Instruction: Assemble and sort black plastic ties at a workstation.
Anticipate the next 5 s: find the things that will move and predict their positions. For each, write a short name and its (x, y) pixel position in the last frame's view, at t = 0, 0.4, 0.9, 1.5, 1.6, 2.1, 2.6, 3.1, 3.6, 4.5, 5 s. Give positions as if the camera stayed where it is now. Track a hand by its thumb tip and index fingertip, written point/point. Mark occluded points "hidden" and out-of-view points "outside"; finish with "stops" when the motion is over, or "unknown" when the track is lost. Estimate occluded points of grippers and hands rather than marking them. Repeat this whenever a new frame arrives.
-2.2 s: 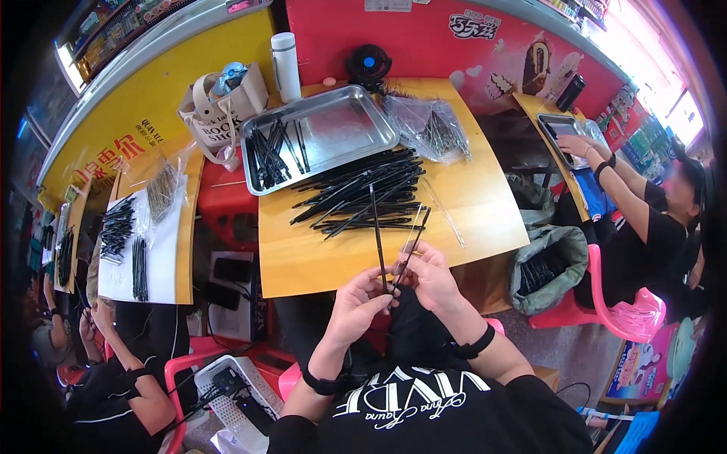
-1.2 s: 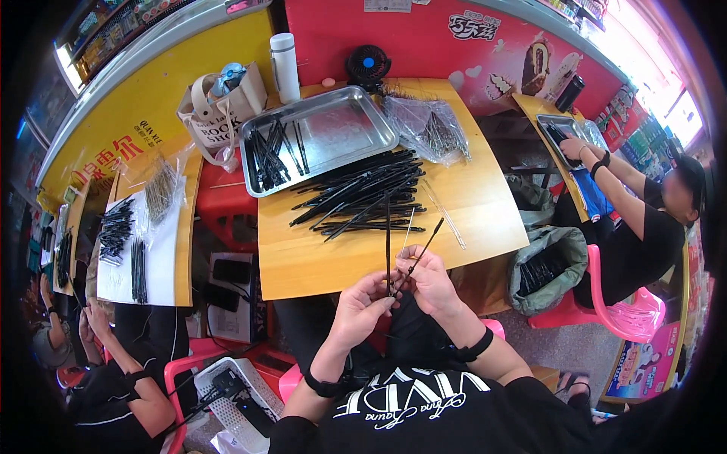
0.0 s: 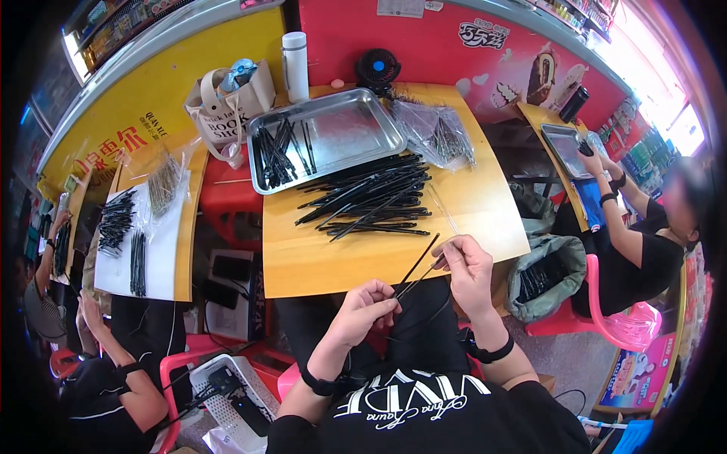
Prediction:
black hinged plastic tie: (407, 284) (406, 282) (407, 280) (403, 279) (399, 275) (259, 156) hidden hidden hidden hidden hidden
black hinged plastic tie: hidden hidden hidden hidden (389, 230) (389, 230) (390, 227) (393, 248) (406, 296) (421, 295) (420, 290)
left hand: (395, 303)/(395, 300) (393, 298)/(392, 295) (392, 296)/(392, 288) (395, 294)/(391, 289) (392, 292)/(389, 285) (261, 179)/(258, 157) (282, 200)/(276, 181) (376, 290)/(382, 283) (408, 306)/(418, 307) (408, 315)/(405, 310) (411, 318)/(411, 312)
right hand: (448, 247)/(441, 250) (448, 254)/(440, 258) (409, 283)/(408, 274) (406, 281)/(406, 276) (403, 278)/(403, 272) (416, 251)/(417, 246) (416, 249)/(417, 242) (423, 267)/(415, 257) (414, 314)/(413, 300) (411, 300)/(415, 296) (418, 295)/(413, 288)

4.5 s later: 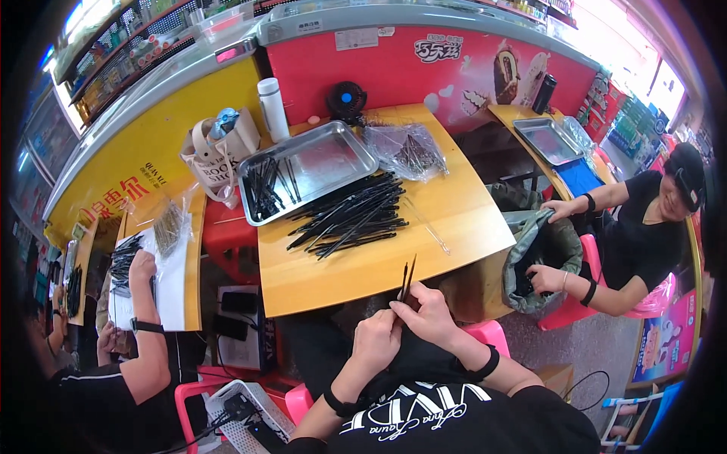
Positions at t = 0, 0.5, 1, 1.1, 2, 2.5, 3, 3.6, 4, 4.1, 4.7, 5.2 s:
black hinged plastic tie: (403, 295) (403, 292) (390, 300) (389, 301) (380, 298) (381, 300) (383, 302) (385, 301) (401, 293) (402, 293) (394, 299) (386, 294)
thin metal wire: hidden (428, 224) (421, 219) (421, 219) (392, 317) (391, 295) (396, 284) (396, 299) (409, 298) (410, 298) (402, 304) (397, 297)
left hand: (400, 320)/(397, 316) (403, 322)/(403, 317) (394, 320)/(392, 314) (394, 319)/(391, 314) (387, 321)/(391, 305) (390, 323)/(388, 291) (390, 325)/(391, 294) (390, 325)/(390, 296) (389, 326)/(393, 312) (389, 327)/(392, 316) (393, 321)/(392, 317) (387, 316)/(384, 312)
right hand: (399, 304)/(403, 300) (405, 299)/(400, 293) (440, 242)/(439, 231) (441, 243)/(439, 230) (399, 325)/(398, 324) (398, 286)/(397, 283) (399, 290)/(398, 286) (406, 288)/(406, 285) (438, 257)/(431, 266) (436, 261)/(428, 270) (427, 277)/(417, 288) (402, 301)/(402, 294)

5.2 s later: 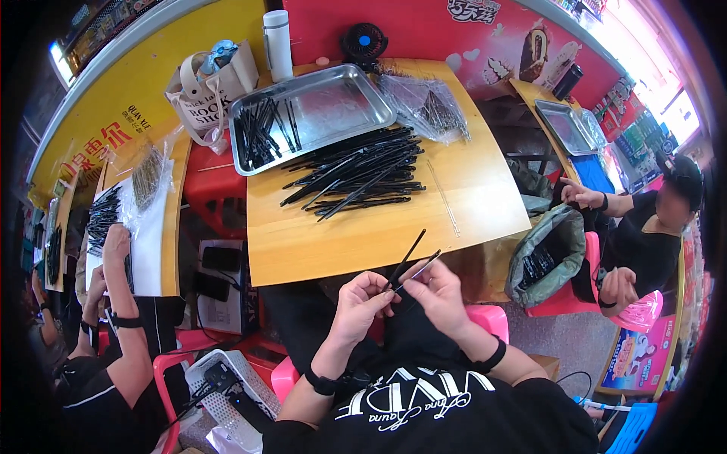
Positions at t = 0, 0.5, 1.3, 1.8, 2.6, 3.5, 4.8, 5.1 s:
black hinged plastic tie: (400, 272) (399, 274) (237, 132) hidden hidden hidden hidden hidden
thin metal wire: (444, 199) (444, 199) (444, 199) (444, 199) (431, 196) (412, 279) (372, 244) (373, 252)
left hand: (392, 293)/(389, 288) (390, 293)/(389, 288) (241, 153)/(242, 138) (280, 143)/(265, 133) (290, 147)/(275, 125) (410, 282)/(413, 272) (379, 267)/(371, 243) (374, 249)/(363, 225)
right hand: (412, 279)/(412, 271) (403, 279)/(406, 274) (424, 261)/(422, 258) (446, 237)/(450, 229) (446, 236)/(448, 228) (424, 289)/(425, 275) (417, 178)/(418, 176) (449, 211)/(451, 207)

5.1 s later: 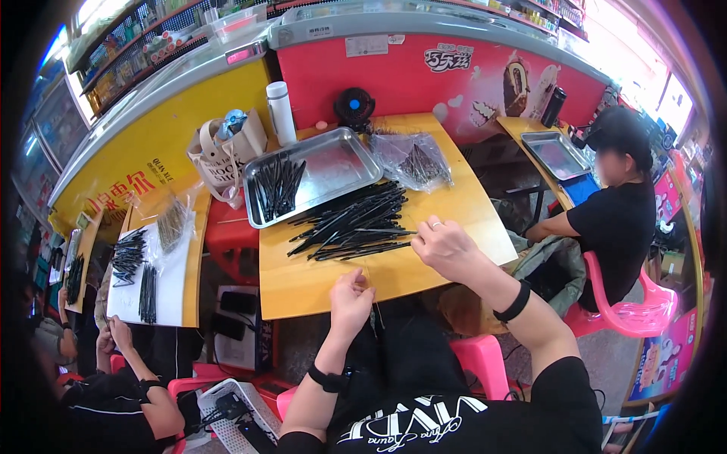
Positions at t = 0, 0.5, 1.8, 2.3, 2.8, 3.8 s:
black hinged plastic tie: (384, 246) (414, 272) (402, 284) (377, 290) (363, 286) (355, 282)
black hinged plastic tie: (386, 238) (412, 263) (397, 275) (358, 286) (339, 285) (429, 194)
thin metal wire: (370, 293) (374, 285) (391, 305) (379, 319) (369, 314) (377, 308)
left hand: (369, 289)/(360, 269) (376, 304)/(368, 294) (405, 304)/(411, 308) (389, 316)/(392, 318) (372, 307)/(379, 309) (364, 305)/(368, 294)
right hand: (429, 250)/(430, 246) (454, 294)/(456, 289) (408, 319)/(408, 315) (390, 299)/(390, 302) (381, 308)/(381, 308) (464, 231)/(463, 228)

